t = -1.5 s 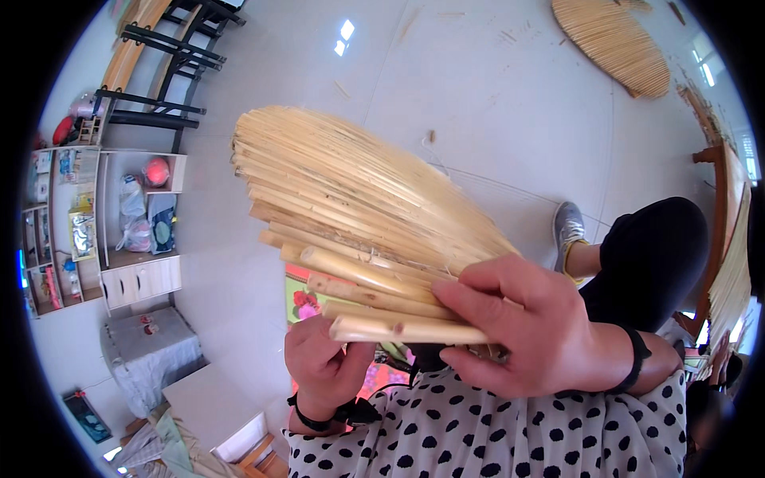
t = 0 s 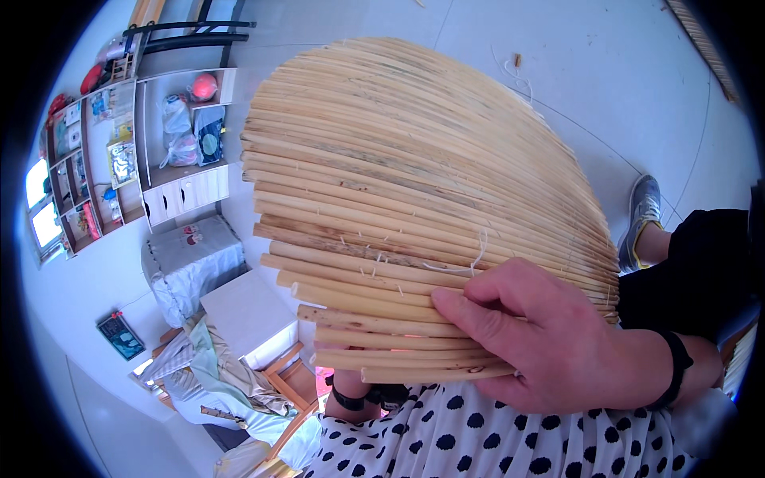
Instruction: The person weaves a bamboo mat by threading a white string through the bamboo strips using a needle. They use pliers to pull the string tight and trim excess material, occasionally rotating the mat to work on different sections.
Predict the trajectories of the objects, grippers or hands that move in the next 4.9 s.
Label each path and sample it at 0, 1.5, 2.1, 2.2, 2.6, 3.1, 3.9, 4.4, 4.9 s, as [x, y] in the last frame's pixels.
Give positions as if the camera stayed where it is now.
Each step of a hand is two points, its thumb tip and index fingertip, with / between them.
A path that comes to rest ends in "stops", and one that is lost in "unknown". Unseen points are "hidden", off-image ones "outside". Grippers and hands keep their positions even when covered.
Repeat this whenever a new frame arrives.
round bamboo strip mat: [418, 203] [425, 194] [416, 148] [425, 168] [525, 65] [618, 20] [667, 119] [665, 145] [666, 154]
right hand: [482, 371]/[441, 300] [486, 350]/[456, 292] [533, 288]/[496, 225] [564, 264]/[524, 205] [659, 39]/outside unknown

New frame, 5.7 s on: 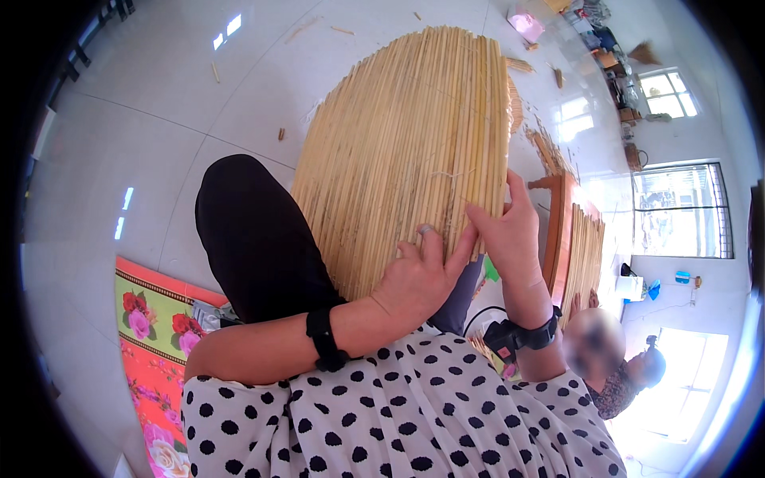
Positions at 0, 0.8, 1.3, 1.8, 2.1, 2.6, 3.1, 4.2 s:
round bamboo strip mat: [406, 155] [419, 150] [419, 143] [414, 145] [379, 150] [391, 151] [392, 138] [392, 138]
dark metal pliers: hidden [210, 371] [210, 371] [204, 373] [201, 344] [257, 269] [429, 215] [356, 213]
left hand: [448, 263]/[468, 225] [113, 270]/[97, 245] [247, 307]/[241, 317] [232, 344]/[214, 347] [216, 336]/[203, 335] [317, 247]/[305, 239] [424, 243]/[414, 236] [351, 225]/[340, 216]
right hand: [473, 206]/[498, 172] [497, 184]/[511, 156] [496, 178]/[509, 150] [492, 183]/[504, 152] [469, 186]/[494, 149] [465, 192]/[487, 153] [464, 193]/[488, 154] [467, 181]/[488, 136]

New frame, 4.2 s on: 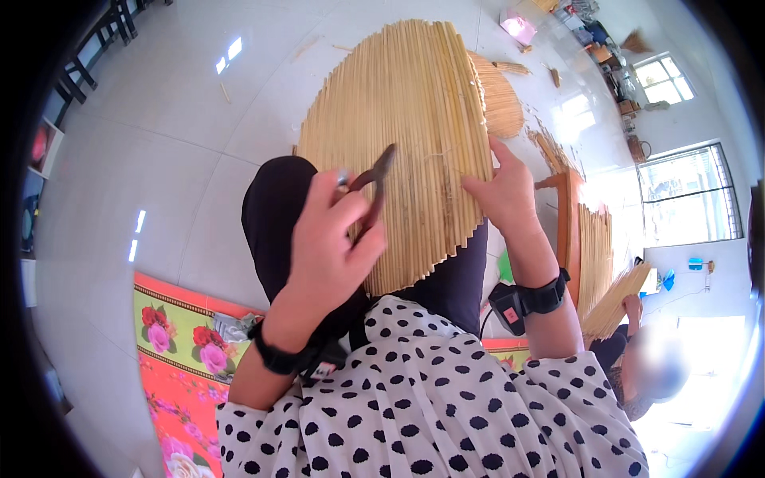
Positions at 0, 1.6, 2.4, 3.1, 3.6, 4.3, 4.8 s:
round bamboo strip mat: [397, 146] [389, 136] [364, 129] [371, 129] [373, 129] [381, 148] [385, 153]
dark metal pliers: [374, 185] [438, 194] [403, 193] [414, 187] [417, 187] [319, 256] [215, 353]
white string: [436, 160] [436, 160] [436, 160] [436, 160] [436, 160] [406, 197] [405, 171]
left hand: [365, 224]/[355, 217] [430, 228]/[424, 219] [388, 235]/[379, 228] [407, 218]/[400, 209] [414, 222]/[409, 206] [315, 280]/[305, 277] [228, 351]/[224, 356]
right hand: [470, 179]/[485, 137] [458, 180]/[477, 133] [428, 169]/[446, 110] [440, 163]/[458, 113] [439, 166]/[456, 115] [450, 150]/[462, 117] [458, 148]/[473, 120]

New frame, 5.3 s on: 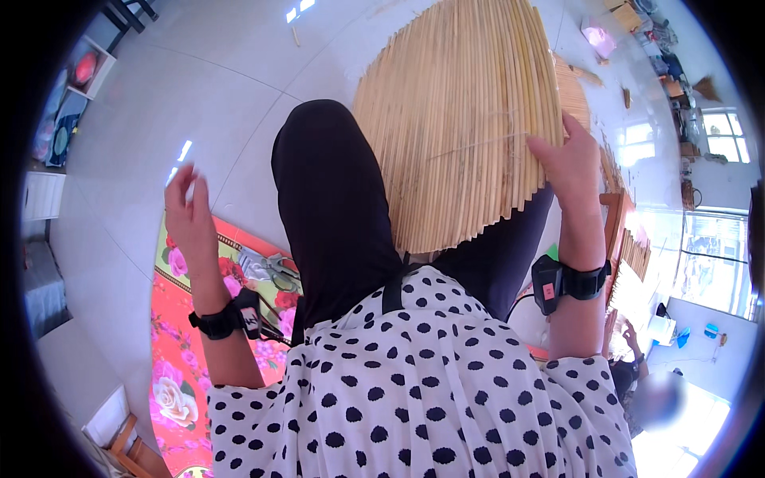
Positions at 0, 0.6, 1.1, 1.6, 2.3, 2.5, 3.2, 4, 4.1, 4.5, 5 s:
round bamboo strip mat: [460, 125] [461, 115] [465, 117] [470, 110] [464, 106] [466, 88] [450, 95] [452, 100] [478, 102] [468, 98] [470, 100]
long metal needle: hidden [446, 141] [411, 105] [435, 57] hidden hidden [173, 16] [407, 86] [433, 102] [505, 155] [512, 155]
white string: [478, 145] [488, 139] [470, 115] [500, 92] [530, 1] outside [340, 51] [345, 56] [408, 81] [508, 151] [513, 153]
left hand: [207, 185]/[195, 173] [438, 154]/[438, 150] [404, 109]/[406, 109] [452, 65]/[451, 68] unknown
right hand: [533, 138]/[547, 113] [530, 142]/[545, 114] [529, 143]/[542, 118] [527, 142]/[545, 110] [534, 120]/[551, 87] [536, 117]/[558, 80] [517, 158]/[536, 138] [524, 169]/[537, 157] [531, 170]/[543, 156] [539, 165]/[551, 155] [538, 167]/[551, 154]

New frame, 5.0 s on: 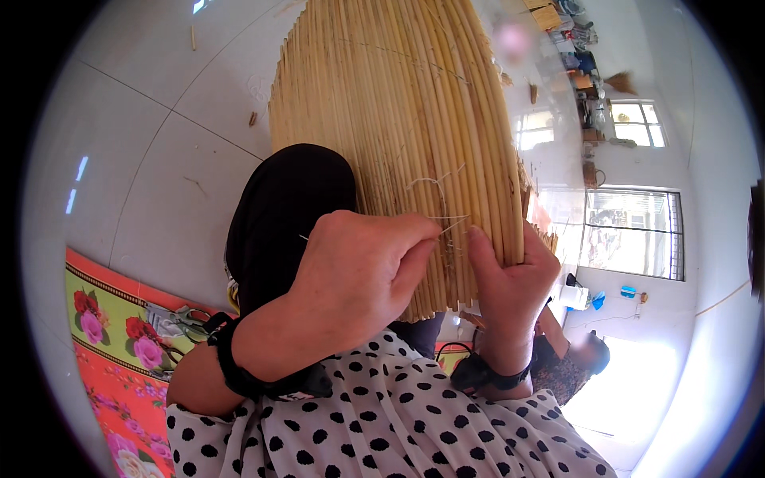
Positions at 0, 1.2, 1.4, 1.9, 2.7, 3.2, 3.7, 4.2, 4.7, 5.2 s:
round bamboo strip mat: [397, 143] [376, 128] [335, 145] [358, 144] [356, 135] [358, 129] [372, 156] [376, 141] [387, 141] [390, 147]
long metal needle: [451, 227] [374, 244] hidden hidden hidden hidden [409, 227] [425, 232] [437, 226] [444, 230]
white string: [449, 217] [376, 241] hidden hidden hidden hidden [400, 180] [413, 177] [425, 175] [436, 172]
left hand: [419, 245]/[427, 234] [341, 261]/[356, 249] [284, 285]/[296, 268] [233, 296]/[238, 280] [257, 284]/[246, 272] [301, 272]/[328, 242] [379, 246]/[415, 214] [405, 243]/[424, 223] [415, 237]/[433, 225] [422, 242]/[439, 224]
right hand: [475, 229]/[488, 210] [407, 295]/[438, 219] [397, 362]/[401, 237] [419, 311]/[383, 231] [392, 277]/[380, 214] [447, 369]/[403, 205] [427, 292]/[436, 198] [473, 271]/[460, 220] [460, 241]/[470, 224] [463, 240]/[469, 222]

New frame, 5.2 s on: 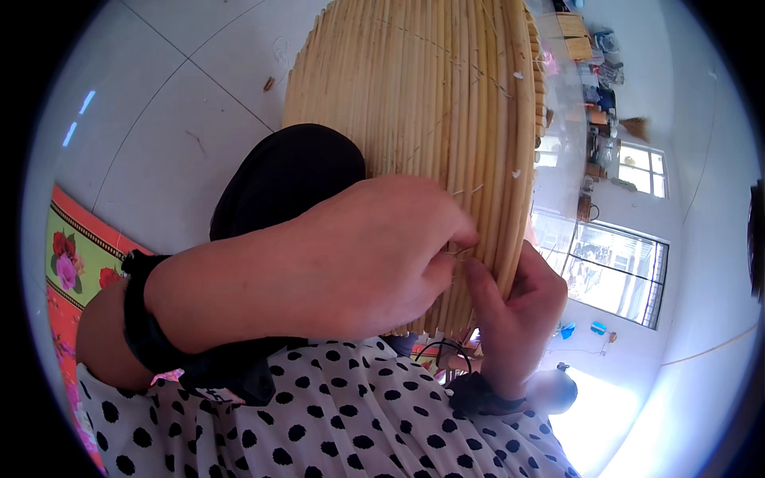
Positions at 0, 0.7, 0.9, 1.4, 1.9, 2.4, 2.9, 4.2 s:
round bamboo strip mat: [418, 149] [416, 145] [421, 146] [424, 118] [418, 103] [427, 114] [431, 116] [438, 113]
long metal needle: [461, 252] [451, 264] [443, 260] [365, 250] hidden hidden hidden hidden
white string: [466, 191] [438, 197] [436, 197] [358, 274] [364, 61] [367, 56] [371, 51] [376, 58]
left hand: [438, 262]/[455, 243] [425, 273]/[439, 257] [410, 263]/[420, 253] [342, 261]/[376, 236] [296, 270]/[329, 249] [313, 256]/[340, 235] [320, 250]/[339, 224] [319, 241]/[323, 241]
right hand: [472, 262]/[481, 244] [459, 266]/[469, 241] [453, 268]/[467, 235] [473, 352]/[441, 219] [444, 315]/[422, 203] [435, 330]/[433, 205] [439, 357]/[436, 204] [412, 343]/[437, 197]

